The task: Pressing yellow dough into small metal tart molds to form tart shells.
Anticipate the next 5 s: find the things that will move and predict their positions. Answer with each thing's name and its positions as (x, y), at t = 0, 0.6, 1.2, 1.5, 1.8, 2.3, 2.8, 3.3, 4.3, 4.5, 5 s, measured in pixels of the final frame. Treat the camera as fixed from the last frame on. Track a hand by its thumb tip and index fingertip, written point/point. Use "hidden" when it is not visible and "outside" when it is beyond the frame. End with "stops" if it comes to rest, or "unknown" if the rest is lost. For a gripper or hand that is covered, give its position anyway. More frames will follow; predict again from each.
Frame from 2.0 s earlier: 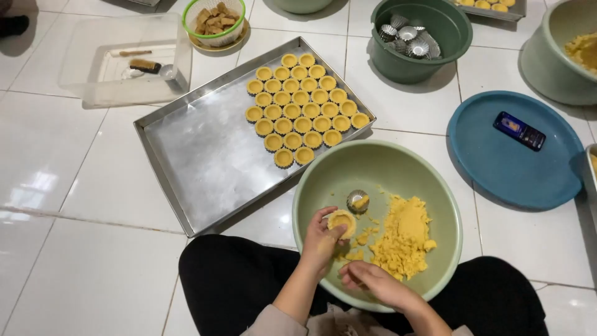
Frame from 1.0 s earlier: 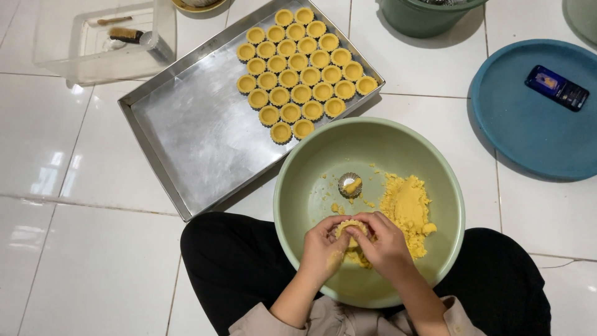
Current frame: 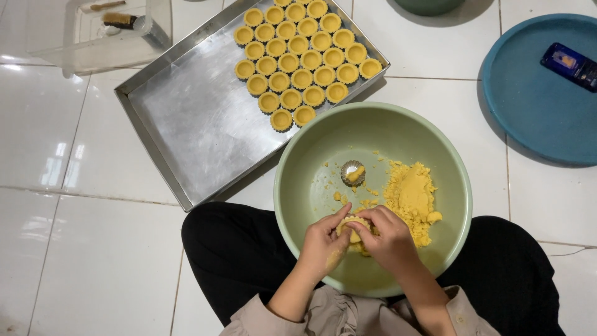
fluted metal tart mold lined with yellow dough: (355, 230) (359, 229) (359, 232) (355, 233) (350, 235) (362, 232) (365, 231) (368, 230) (363, 242) (361, 235) (360, 237)
left hand: (347, 231)/(350, 203) (349, 235)/(353, 204) (349, 231)/(356, 207) (349, 237)/(353, 209) (354, 230)/(354, 208) (349, 207)/(355, 192) (353, 254)/(379, 237) (340, 205)/(369, 191) (356, 225)/(371, 209) (345, 207)/(374, 191) (347, 210)/(371, 195)
right hand: (350, 225)/(359, 218) (351, 220)/(357, 215) (350, 224)/(354, 218) (351, 228)/(356, 221) (343, 244)/(348, 211) (403, 205)/(374, 179) (352, 266)/(352, 199) (434, 229)/(385, 183) (366, 252)/(341, 203) (368, 243)/(336, 201) (361, 246)/(338, 199)

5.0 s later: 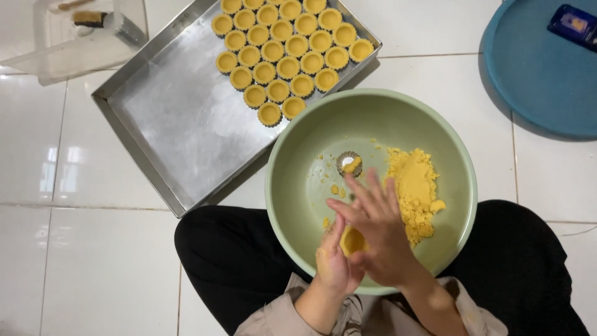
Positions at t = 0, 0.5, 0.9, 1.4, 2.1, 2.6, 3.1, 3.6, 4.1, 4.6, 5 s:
fluted metal tart mold lined with yellow dough: (354, 242) (355, 225) (359, 218) (361, 218) (360, 222) (359, 221) (356, 231) (341, 219) (348, 224) (354, 223) (347, 224)
left hand: (340, 212)/(366, 192) (335, 212)/(346, 192) (354, 216)/(353, 204) (355, 222)/(351, 196) (356, 222)/(358, 198) (351, 223)/(351, 197) (348, 232)/(355, 202) (342, 213)/(343, 200) (352, 219)/(349, 197) (359, 218)/(355, 210) (358, 221)/(353, 214)
right hand: (353, 256)/(329, 202) (352, 220)/(352, 205) (359, 214)/(359, 204) (359, 212)/(364, 203) (356, 216)/(358, 207) (355, 215)/(358, 208) (346, 225)/(352, 216) (362, 227)/(361, 203) (346, 245)/(349, 205) (369, 279)/(374, 210) (363, 273)/(356, 218)

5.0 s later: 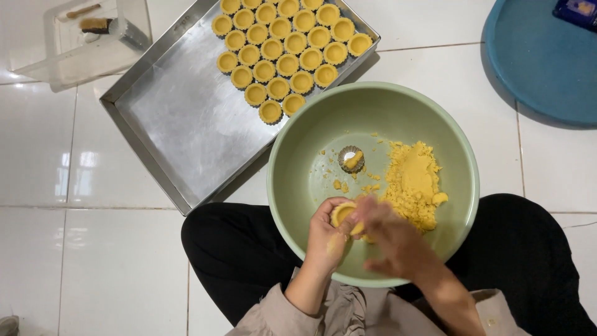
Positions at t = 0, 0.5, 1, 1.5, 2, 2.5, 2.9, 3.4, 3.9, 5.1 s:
fluted metal tart mold lined with yellow dough: (347, 217) (347, 215) (349, 217) (359, 224) (361, 238) (368, 234) (365, 235) (366, 237) (367, 240) (371, 241)
left hand: (358, 214)/(353, 207) (353, 209)/(352, 198) (352, 212)/(351, 196) (328, 202)/(352, 187) (357, 207)/(370, 181) (343, 207)/(366, 188) (335, 207)/(364, 184) (342, 213)/(364, 194) (361, 216)/(369, 180) (346, 211)/(367, 187)
right hand: (362, 265)/(355, 211) (368, 256)/(381, 181) (393, 201)/(384, 184) (342, 264)/(356, 193) (356, 259)/(348, 203) (399, 208)/(351, 194) (389, 223)/(373, 188) (410, 234)/(344, 207) (393, 241)/(391, 180) (371, 262)/(356, 197)

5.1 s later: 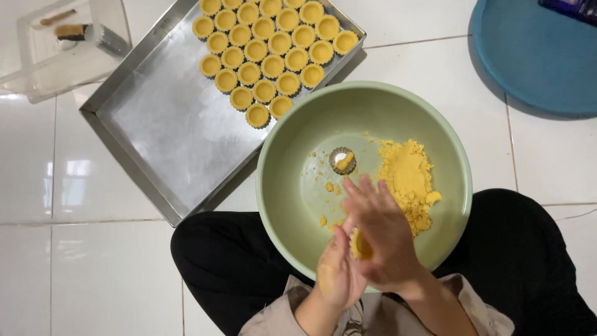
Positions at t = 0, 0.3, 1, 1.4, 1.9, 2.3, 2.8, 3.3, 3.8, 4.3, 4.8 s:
fluted metal tart mold lined with yellow dough: (362, 244) (361, 237) (345, 226) (340, 229) (344, 231) (342, 226) (339, 225) (351, 213) (356, 219) (346, 219) (360, 220)
left hand: (336, 212)/(357, 185) (324, 211)/(358, 185) (323, 202)/(354, 198) (315, 195)/(351, 210) (318, 196)/(357, 213) (307, 197)/(355, 210) (306, 194)/(353, 209) (350, 215)/(346, 199) (352, 218)/(352, 193) (347, 211)/(344, 191) (347, 206)/(359, 176)
right hand: (361, 269)/(345, 199) (396, 246)/(344, 197) (374, 228)/(338, 193) (344, 216)/(337, 208) (341, 219)/(340, 209) (335, 221)/(374, 176) (344, 223)/(357, 176) (349, 208)/(354, 195) (349, 213)/(354, 203) (339, 241)/(342, 195) (374, 239)/(366, 170)

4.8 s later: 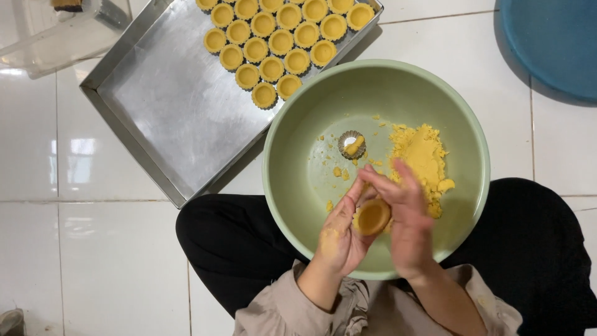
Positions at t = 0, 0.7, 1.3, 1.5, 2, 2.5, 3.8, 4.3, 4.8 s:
fluted metal tart mold lined with yellow dough: (372, 217) (375, 236) (380, 226) (380, 220) (372, 225) (359, 224) (355, 220) (354, 223) (355, 229)
left hand: (358, 202)/(370, 171) (354, 201)/(380, 173) (356, 208)/(390, 192) (353, 200)/(387, 176) (352, 201)/(379, 194) (332, 190)/(370, 204) (325, 187)/(375, 211) (326, 186)/(375, 210) (336, 188)/(368, 216)
right hand: (388, 238)/(379, 165) (391, 266)/(379, 173) (391, 264)/(358, 183) (426, 261)/(369, 180) (392, 234)/(356, 188) (373, 208)/(360, 202) (352, 218)/(390, 165) (356, 218)/(370, 175) (356, 214)/(352, 212)

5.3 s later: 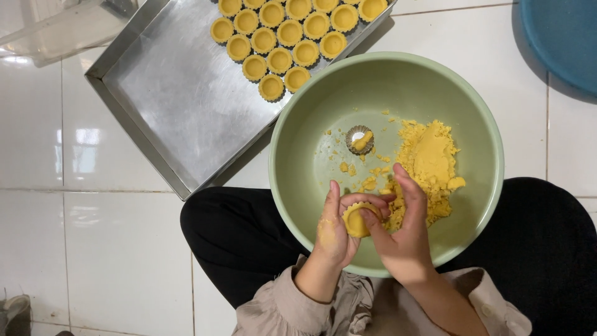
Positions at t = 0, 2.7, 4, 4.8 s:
fluted metal tart mold lined with yellow dough: (361, 219) (206, 13) stops
left hand: (333, 181)/(384, 207) (179, 99)/(181, 89) (302, 183)/(327, 170) (323, 172)/(331, 165)
right hand: (366, 214)/(388, 181) (380, 214)/(384, 194) (392, 236)/(385, 231) (362, 222)/(353, 217)

